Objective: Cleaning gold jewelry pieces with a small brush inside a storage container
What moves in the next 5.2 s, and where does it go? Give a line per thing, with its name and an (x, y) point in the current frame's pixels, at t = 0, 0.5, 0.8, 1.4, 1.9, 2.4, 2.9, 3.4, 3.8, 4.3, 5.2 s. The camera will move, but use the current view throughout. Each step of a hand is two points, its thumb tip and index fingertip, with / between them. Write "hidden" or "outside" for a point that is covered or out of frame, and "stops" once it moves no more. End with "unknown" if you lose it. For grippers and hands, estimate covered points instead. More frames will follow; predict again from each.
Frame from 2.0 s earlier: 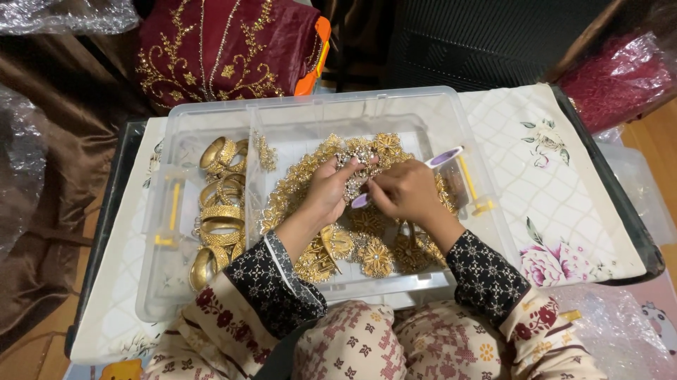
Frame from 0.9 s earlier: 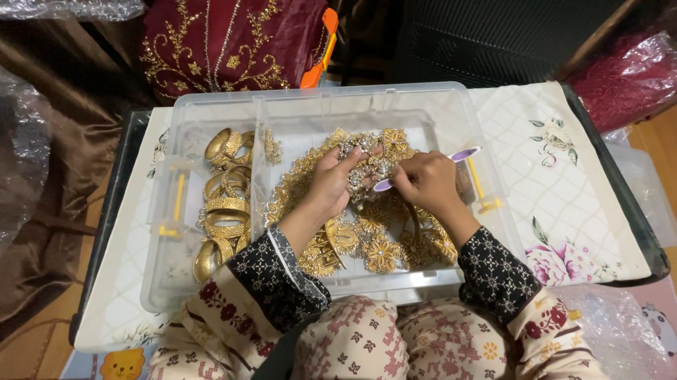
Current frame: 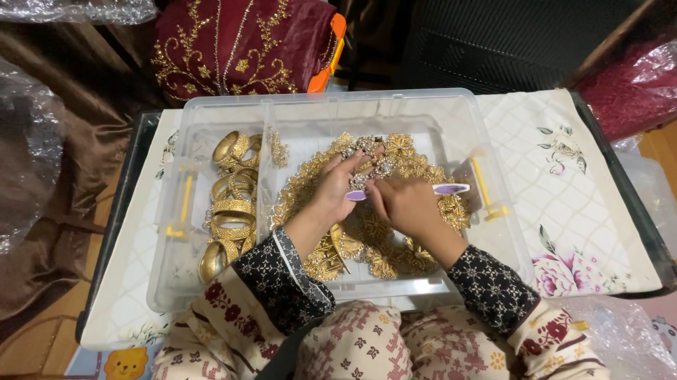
purple and white toothbrush: (407, 191) (401, 198) (404, 202) (393, 211) (397, 205) (400, 200) (392, 209) (400, 204) (416, 192) (412, 187) (428, 184)
gold ornament with silver rhinestone flowers: (367, 164) (365, 162) (364, 158) (363, 162) (364, 157) (363, 157) (358, 154) (363, 155) (366, 162) (366, 171) (377, 176)
left hand: (360, 148)/(358, 151) (355, 146)/(350, 148) (354, 146)/(352, 149) (355, 149)/(355, 153) (356, 145)/(357, 149) (352, 143)/(352, 148) (347, 141)/(350, 148) (354, 142)/(354, 147) (358, 147)/(356, 151) (346, 144)/(352, 149) (374, 158)/(371, 162)
right hand: (377, 182)/(387, 196) (374, 181)/(383, 197) (381, 183)/(385, 199) (367, 193)/(377, 212) (371, 188)/(376, 208) (375, 184)/(379, 203) (370, 192)/(377, 213) (376, 189)/(383, 206) (404, 170)/(396, 193) (390, 173)/(395, 167) (390, 169)/(395, 155)

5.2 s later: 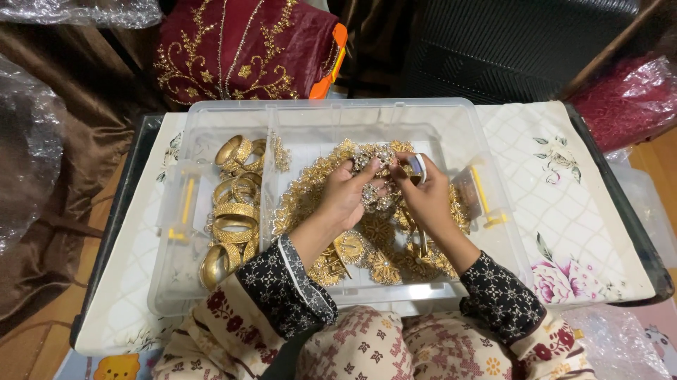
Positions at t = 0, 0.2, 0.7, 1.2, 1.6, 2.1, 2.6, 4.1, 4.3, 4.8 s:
purple and white toothbrush: (427, 186) (427, 189) (421, 186) (422, 185) (428, 184) (445, 174) (453, 168) (442, 178) (451, 175) (455, 175)
gold ornament with silver rhinestone flowers: (377, 177) (379, 184) (373, 180) (376, 180) (387, 176) (387, 191) stops
left hand: (374, 159)/(371, 164) (378, 167)/(372, 171) (374, 164)/(349, 168) (380, 187)/(384, 166) (384, 196)/(388, 179) (392, 187)/(392, 169) (384, 179)/(381, 165) (383, 175)/(375, 165) stops
right hand: (389, 170)/(395, 156) (390, 167)/(394, 162) (384, 178)/(396, 159) (387, 178)/(386, 151) (385, 180)/(379, 161) (403, 171)/(397, 156) (413, 157)/(408, 146) (411, 166)/(423, 142) (421, 161)/(433, 140) (419, 157)/(431, 137)

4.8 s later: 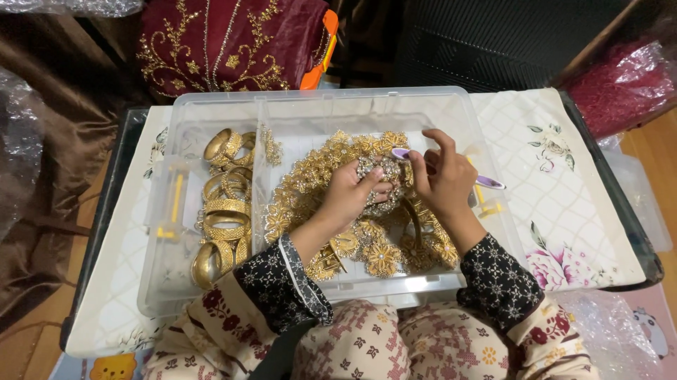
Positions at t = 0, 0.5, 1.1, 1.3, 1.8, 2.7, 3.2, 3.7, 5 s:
purple and white toothbrush: (447, 169) (429, 174) (415, 182) (407, 186) (392, 198) (426, 176) (413, 184) (415, 184) (411, 192)
gold ornament with silver rhinestone flowers: (381, 184) (383, 181) (362, 168) (357, 163) (353, 159) (359, 167) stops
left hand: (376, 170)/(363, 161) (375, 186)/(381, 168) (359, 155)/(338, 156) (349, 149)/(330, 150) (343, 146)/(323, 150) (348, 148)/(329, 153) (344, 146)/(326, 151) (349, 150)/(336, 147) (350, 149)/(350, 137)
right hand: (412, 152)/(423, 131) (386, 170)/(396, 144) (370, 185)/(383, 180) (369, 186)/(383, 186) (354, 196)/(369, 195) (393, 166)/(406, 190) (379, 180)/(397, 198) (382, 179)/(400, 198) (369, 186)/(391, 198)

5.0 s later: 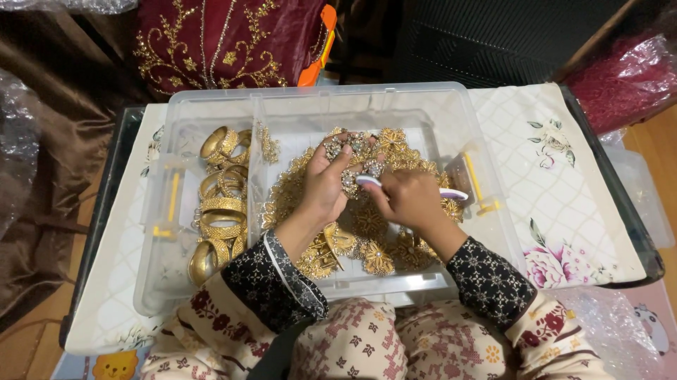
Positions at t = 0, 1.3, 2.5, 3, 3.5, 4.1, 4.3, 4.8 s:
purple and white toothbrush: (411, 188) (419, 178) (396, 187) (390, 196) (390, 200) (389, 198) (398, 189) (393, 195)
gold ornament with silver rhinestone flowers: (357, 163) (357, 161) (353, 154) (352, 154) (345, 152) (346, 151) (348, 157) (349, 156)
left hand: (350, 145)/(350, 133) (353, 144)/(354, 133) (343, 145)/(337, 139) (342, 143)/(333, 140) (336, 136)/(326, 136) (336, 137)/(327, 136) (340, 138)/(331, 136) (342, 139)/(332, 139)
right hand: (369, 182)/(392, 195) (394, 158)/(401, 186) (370, 180)/(357, 166) (373, 194)/(357, 188) (374, 200)/(356, 190) (372, 193)/(353, 186) (377, 184)/(358, 167) (372, 193)/(357, 184)

